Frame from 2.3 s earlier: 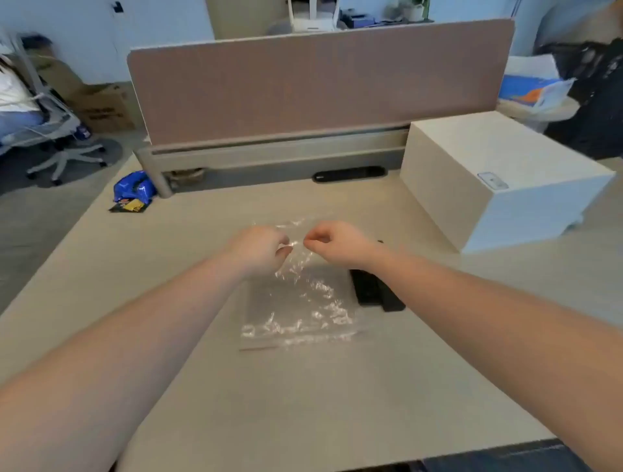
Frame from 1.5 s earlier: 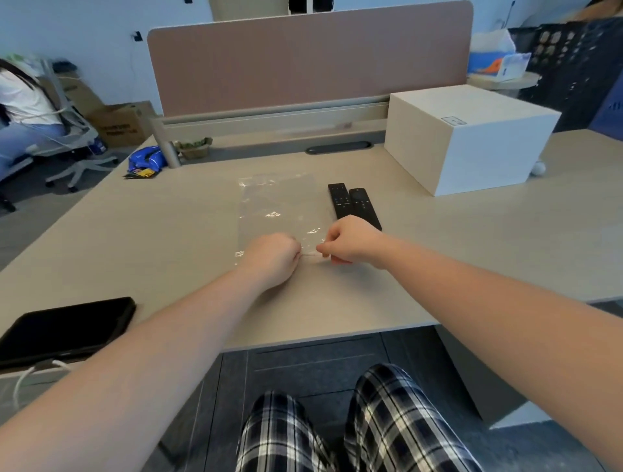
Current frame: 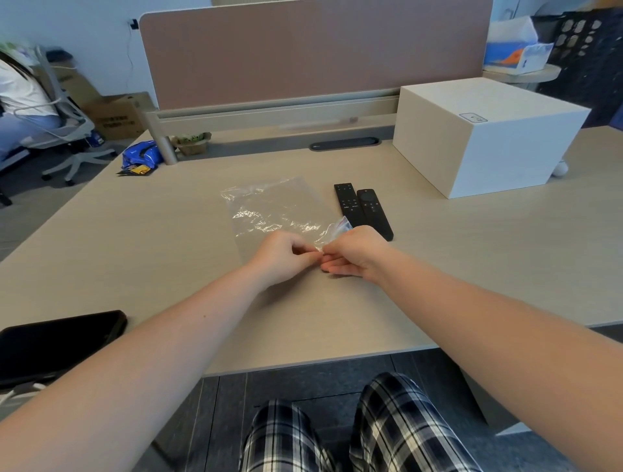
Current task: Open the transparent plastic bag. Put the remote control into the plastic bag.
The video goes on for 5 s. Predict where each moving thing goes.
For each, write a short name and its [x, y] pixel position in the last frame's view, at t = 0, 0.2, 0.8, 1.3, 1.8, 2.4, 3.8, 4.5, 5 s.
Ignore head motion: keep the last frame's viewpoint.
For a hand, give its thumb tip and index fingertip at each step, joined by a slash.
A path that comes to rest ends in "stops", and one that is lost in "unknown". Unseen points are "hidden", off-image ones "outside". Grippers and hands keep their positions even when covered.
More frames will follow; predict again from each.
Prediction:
transparent plastic zip bag: [282, 219] [281, 219] [279, 219] [276, 211] [285, 219] [287, 216] [236, 213] [269, 210] [270, 212]
black square-ended remote control: [349, 204] [349, 204] [349, 204] [349, 204] [349, 204] [349, 204] [325, 166] [295, 223] [270, 215]
left hand: [323, 253]/[322, 256] [323, 253]/[323, 256] [306, 242]/[308, 251] [295, 231]/[297, 235] [266, 218]/[276, 208] [251, 200]/[256, 189] [260, 248]/[260, 206] [300, 243]/[303, 197] [288, 242]/[303, 199]
right hand: [323, 251]/[322, 254] [319, 247]/[322, 249] [311, 239]/[316, 248] [324, 247]/[325, 251] [344, 248]/[342, 253] [348, 240]/[349, 248] [345, 186]/[351, 200] [310, 235]/[333, 242] [295, 237]/[303, 238]

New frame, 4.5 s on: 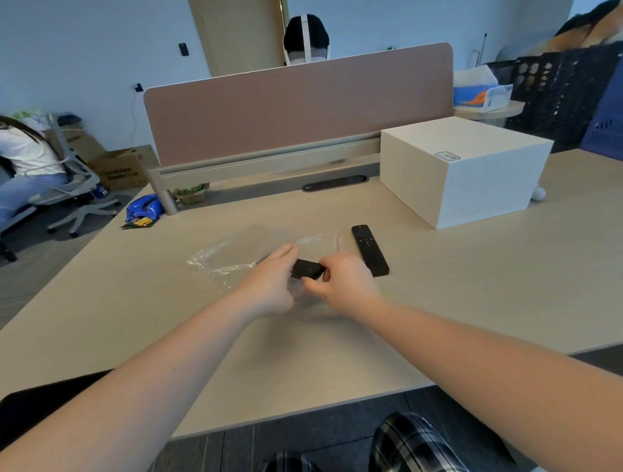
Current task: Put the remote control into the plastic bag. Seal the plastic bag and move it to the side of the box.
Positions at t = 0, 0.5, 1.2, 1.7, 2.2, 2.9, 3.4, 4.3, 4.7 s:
black square-ended remote control: [290, 266] [267, 259] [251, 248] stops
black rounded remote control: [370, 250] [370, 250] [366, 246] [349, 221] [326, 275] [255, 276] [230, 262] stops
left hand: [296, 286]/[296, 240] [285, 285]/[297, 242] [283, 287]/[294, 243] [275, 291]/[283, 238] [283, 285]/[276, 233] [269, 288]/[276, 241] [267, 290]/[274, 244] [266, 307]/[283, 272] [265, 286]/[261, 295]
right hand: [305, 277]/[327, 283] [291, 279]/[299, 279] [353, 261]/[368, 246] [367, 239]/[366, 220] [344, 276]/[336, 268] [274, 297]/[274, 284] [274, 282]/[272, 277] [335, 268]/[311, 259] [301, 290]/[282, 265]

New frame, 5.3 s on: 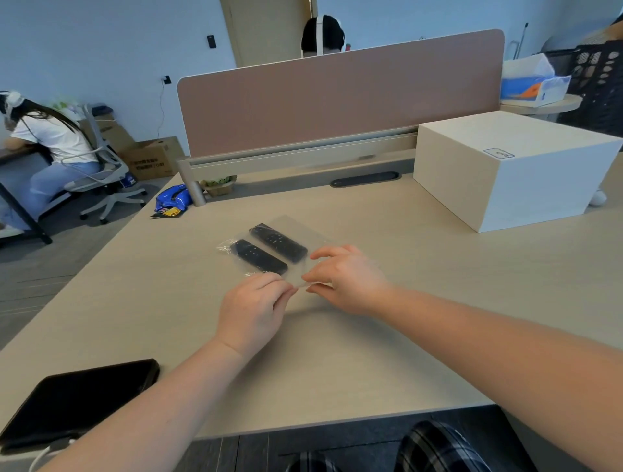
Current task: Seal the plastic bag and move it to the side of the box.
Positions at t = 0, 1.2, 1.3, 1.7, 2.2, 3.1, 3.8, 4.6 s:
transparent plastic zip bag: [292, 258] [292, 259] [292, 259] [291, 258] [289, 258] [287, 260] [290, 261] [303, 271]
left hand: [291, 286]/[287, 293] [283, 285]/[281, 293] [283, 288]/[282, 294] [282, 287]/[281, 292] [279, 287]/[278, 286] [275, 287]/[276, 291] [278, 296]/[274, 306] [295, 333]/[282, 332]
right hand: [313, 290]/[310, 287] [293, 282]/[304, 295] [296, 285]/[304, 296] [303, 290]/[302, 296] [304, 280]/[303, 287] [295, 284]/[299, 293] [362, 269]/[359, 280] [392, 266]/[367, 256]

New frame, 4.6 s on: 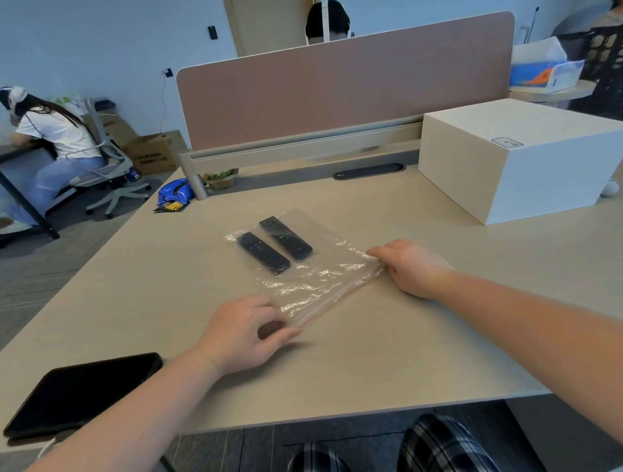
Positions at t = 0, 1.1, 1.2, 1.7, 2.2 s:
transparent plastic zip bag: [305, 265] [359, 237] [373, 228] [397, 206] [394, 206]
black square-ended remote control: [286, 237] [348, 208] [364, 201] [397, 185] [396, 184]
black rounded remote control: [264, 252] [330, 216] [348, 209] [382, 189] [378, 188]
left hand: [297, 327]/[284, 326] [341, 239]/[322, 217] [358, 231]/[341, 212] [386, 209]/[377, 194] [379, 208]/[359, 192]
right hand: [396, 259]/[370, 249] [397, 221]/[391, 202] [415, 215]/[409, 196] [451, 201]/[439, 188] [429, 197]/[431, 191]

